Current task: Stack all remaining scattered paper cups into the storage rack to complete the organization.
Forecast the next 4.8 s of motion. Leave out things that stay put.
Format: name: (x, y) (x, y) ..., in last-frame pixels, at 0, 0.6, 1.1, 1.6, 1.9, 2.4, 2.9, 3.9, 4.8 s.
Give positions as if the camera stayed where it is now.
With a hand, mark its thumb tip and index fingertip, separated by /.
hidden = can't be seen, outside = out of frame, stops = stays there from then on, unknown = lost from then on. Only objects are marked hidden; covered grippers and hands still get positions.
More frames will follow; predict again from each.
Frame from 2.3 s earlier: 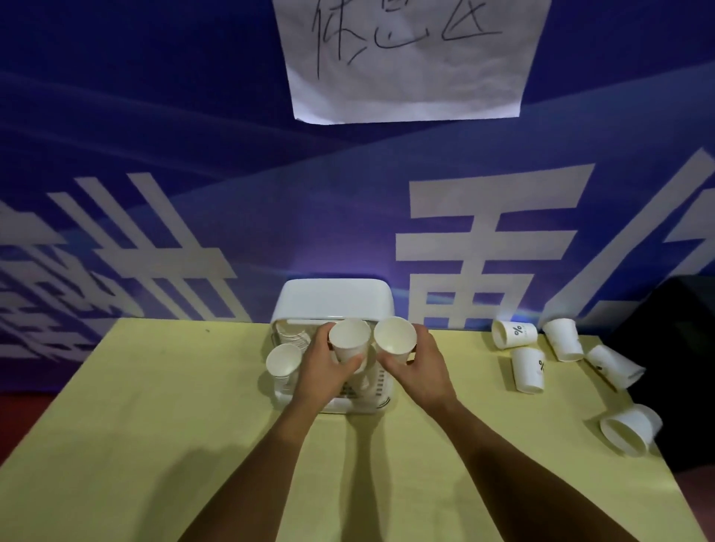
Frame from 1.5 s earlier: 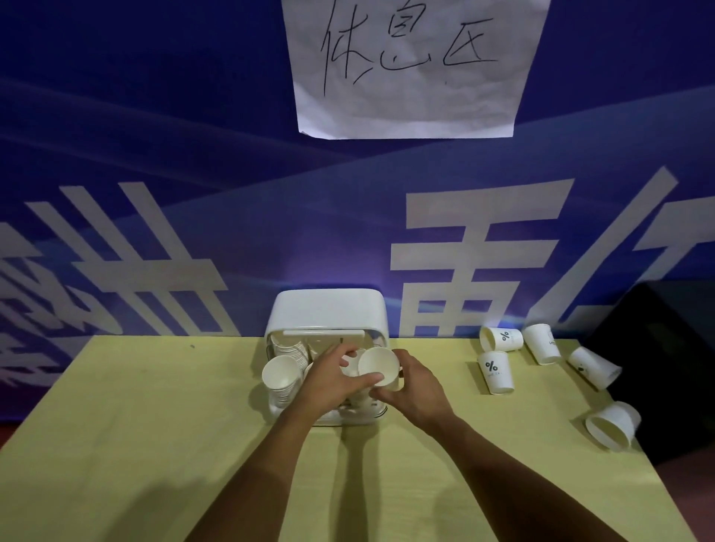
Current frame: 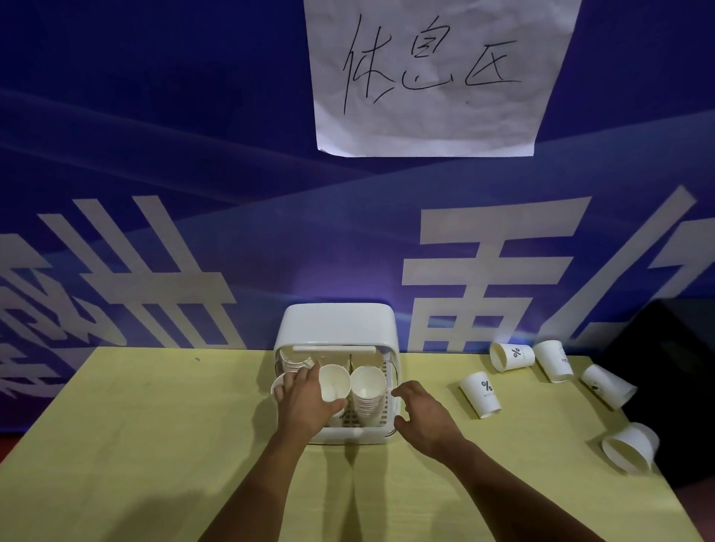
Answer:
white paper cup with percent sign: (480, 394) (480, 394) (480, 394) (480, 394) (480, 394) (490, 408) (480, 410) (397, 377) (366, 381)
white paper cup with percent sign: (512, 356) (512, 356) (512, 356) (512, 356) (512, 356) (511, 354) (497, 364) (448, 379) (415, 381)
left hand: (346, 394)/(319, 360) (379, 401)/(365, 376) (484, 419)/(463, 396) (517, 414)/(485, 389) (516, 404)/(483, 380) (520, 381)/(487, 372) (505, 384)/(479, 373) (415, 382)/(395, 356) (376, 390)/(354, 359)
right hand: (394, 416)/(391, 390) (412, 416)/(404, 389) (515, 432)/(506, 403) (551, 429)/(555, 411) (536, 401)/(545, 387) (528, 365)/(531, 346) (510, 378)/(515, 362) (443, 408)/(457, 381) (408, 411)/(424, 373)

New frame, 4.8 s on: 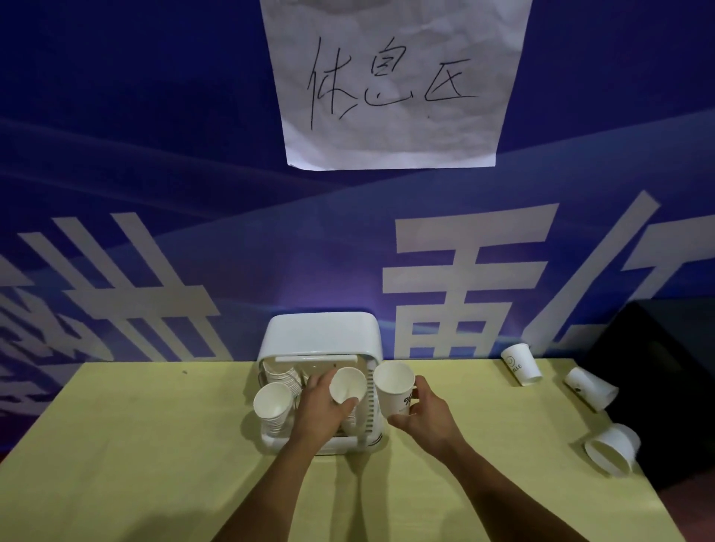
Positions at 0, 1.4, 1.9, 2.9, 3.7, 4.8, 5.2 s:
white paper cup with percent sign: (394, 389) (330, 383) (305, 386) (311, 395) (315, 403) hidden hidden
white paper cup with round logo: (591, 388) (591, 388) (591, 388) (591, 388) (591, 388) (575, 378) (564, 386)
left hand: (356, 398)/(335, 369) (339, 400)/(325, 373) (324, 401)/(295, 375) (322, 407)/(305, 376) (389, 404)/(387, 398) (529, 386)/(514, 374) (535, 366)/(509, 354)
right hand: (388, 419)/(404, 380) (335, 416)/(343, 376) (370, 427)/(372, 399) (383, 441)/(385, 414) (439, 426)/(447, 399) (582, 380)/(591, 365) (582, 385)/(581, 370)

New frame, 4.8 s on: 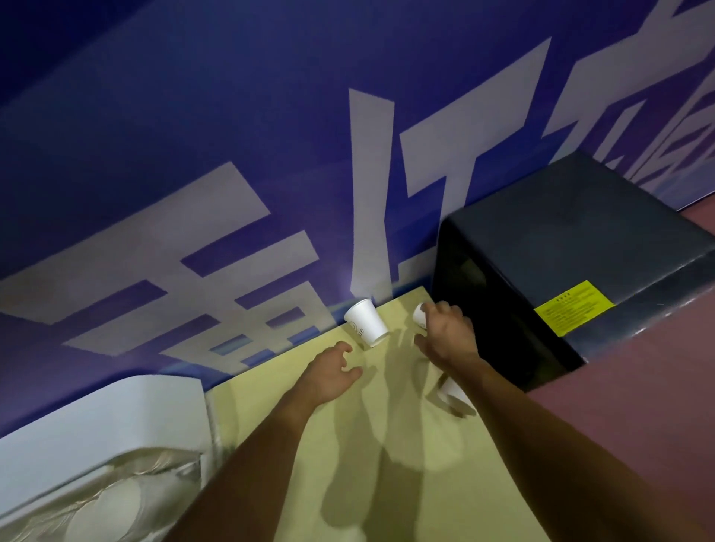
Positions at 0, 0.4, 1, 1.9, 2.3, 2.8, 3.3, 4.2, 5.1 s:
white paper cup with HELLO smiley: (366, 322) (369, 318) (352, 328) (75, 493) (65, 524) (95, 504) (107, 517) hidden (122, 510)
white paper cup with round logo: (422, 316) (420, 312) (403, 329) (195, 471) (166, 508) (184, 507) (177, 499) (80, 541) (58, 539)
left hand: (363, 368)/(352, 350) (378, 324)/(351, 319) (365, 352)/(335, 306) (93, 525)/(22, 482) outside/(8, 538) (103, 540)/(42, 500) outside/(67, 506) outside/(36, 541) outside/(10, 540)
right hand: (418, 332)/(426, 306) (429, 325)/(428, 303) (388, 334)/(413, 292) (179, 470)/(212, 415) (156, 508)/(179, 458) (175, 514)/(214, 467) (165, 515)/(205, 474) outside/(101, 527) outside

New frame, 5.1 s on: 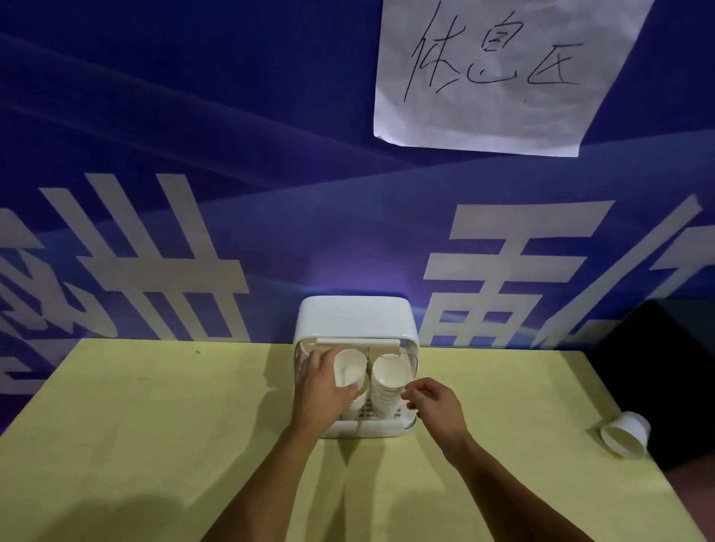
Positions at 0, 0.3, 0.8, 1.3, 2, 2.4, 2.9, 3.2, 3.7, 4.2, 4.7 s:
white paper cup: (626, 435) (626, 435) (626, 435) (626, 435) (630, 430) (609, 422) (494, 372) (433, 348) (369, 369) (349, 377) (355, 372)
left hand: (358, 381)/(339, 350) (365, 388)/(343, 357) (376, 385)/(363, 362) (487, 396)/(479, 380) (530, 428)/(508, 410) (512, 418)/(495, 400) (454, 407)/(444, 393) (400, 401)/(401, 393) (325, 372)/(327, 371) (307, 383)/(303, 367) (328, 414)/(299, 381)
right hand: (411, 394)/(405, 395) (421, 411)/(416, 410) (443, 413)/(440, 412) (567, 428)/(571, 433) (622, 426)/(653, 471) (607, 420)/(624, 449) (500, 376)/(508, 383) (441, 356)/(446, 353) (364, 385)/(382, 348) (345, 388)/(354, 350) (352, 399)/(365, 369)

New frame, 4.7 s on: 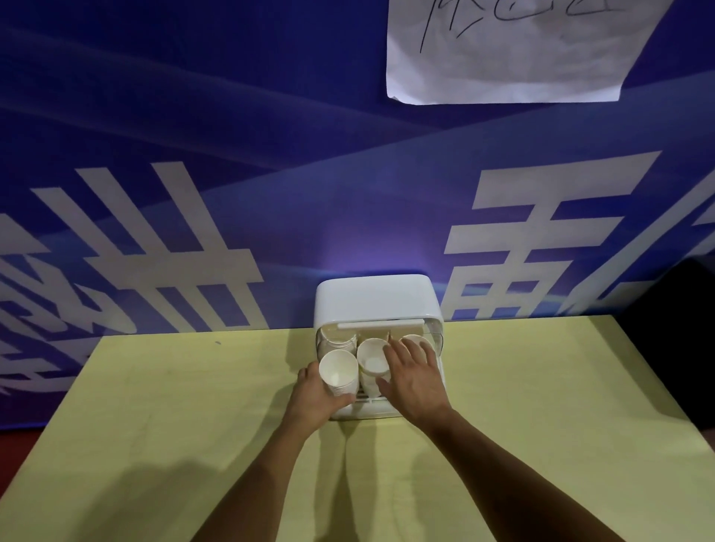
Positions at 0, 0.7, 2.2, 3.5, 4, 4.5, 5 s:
clear rack lid with white handle: (380, 324) (380, 324) (379, 323) (378, 350) (376, 348) (382, 348) (381, 345)
left hand: (356, 400)/(323, 368) (366, 387)/(340, 361) (360, 387)/(329, 354) (354, 378)/(343, 403) (358, 371)/(350, 395) (352, 383)/(345, 393) (345, 366)/(346, 376)
right hand: (379, 382)/(390, 352) (409, 369)/(437, 337) (402, 343)/(407, 313) (397, 387)/(393, 358) (398, 385)/(392, 356) (435, 379)/(441, 355) (423, 365)/(432, 364)

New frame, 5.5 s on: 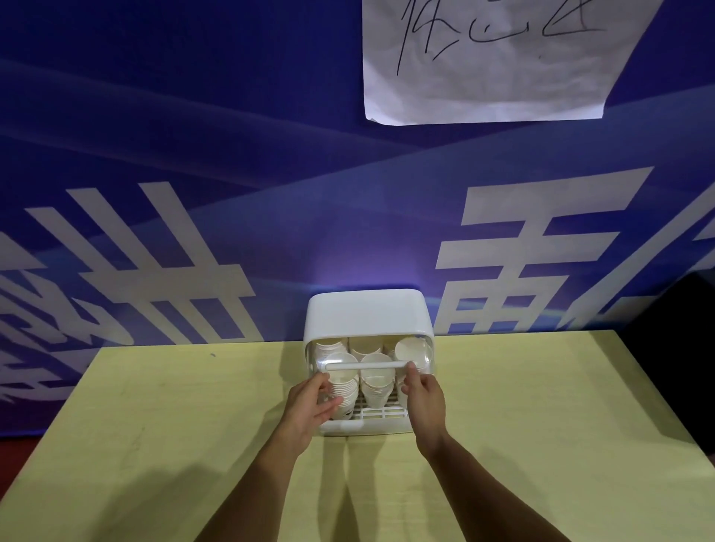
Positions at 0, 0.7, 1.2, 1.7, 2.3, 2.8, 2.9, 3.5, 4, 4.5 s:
clear rack lid with white handle: (369, 359) (370, 359) (369, 366) (370, 374) (370, 373) (370, 375) (371, 377) (369, 372) (369, 379) (369, 384)
left hand: (330, 377)/(335, 384) (334, 383)/(332, 384) (334, 388)/(336, 385) (328, 395)/(333, 394) (338, 390)/(339, 393) (339, 393)/(339, 396) (338, 394)/(339, 397) (338, 392)/(343, 397) (333, 401)/(334, 408) (339, 401)/(307, 375)
right hand: (413, 363)/(404, 377) (391, 376)/(385, 377) (391, 385)/(387, 389) (394, 399)/(386, 400) (393, 378)/(377, 387) (391, 384)/(382, 408) (392, 386)/(390, 418) (386, 405)/(382, 389) (388, 415)/(383, 401) (387, 427)/(383, 415)

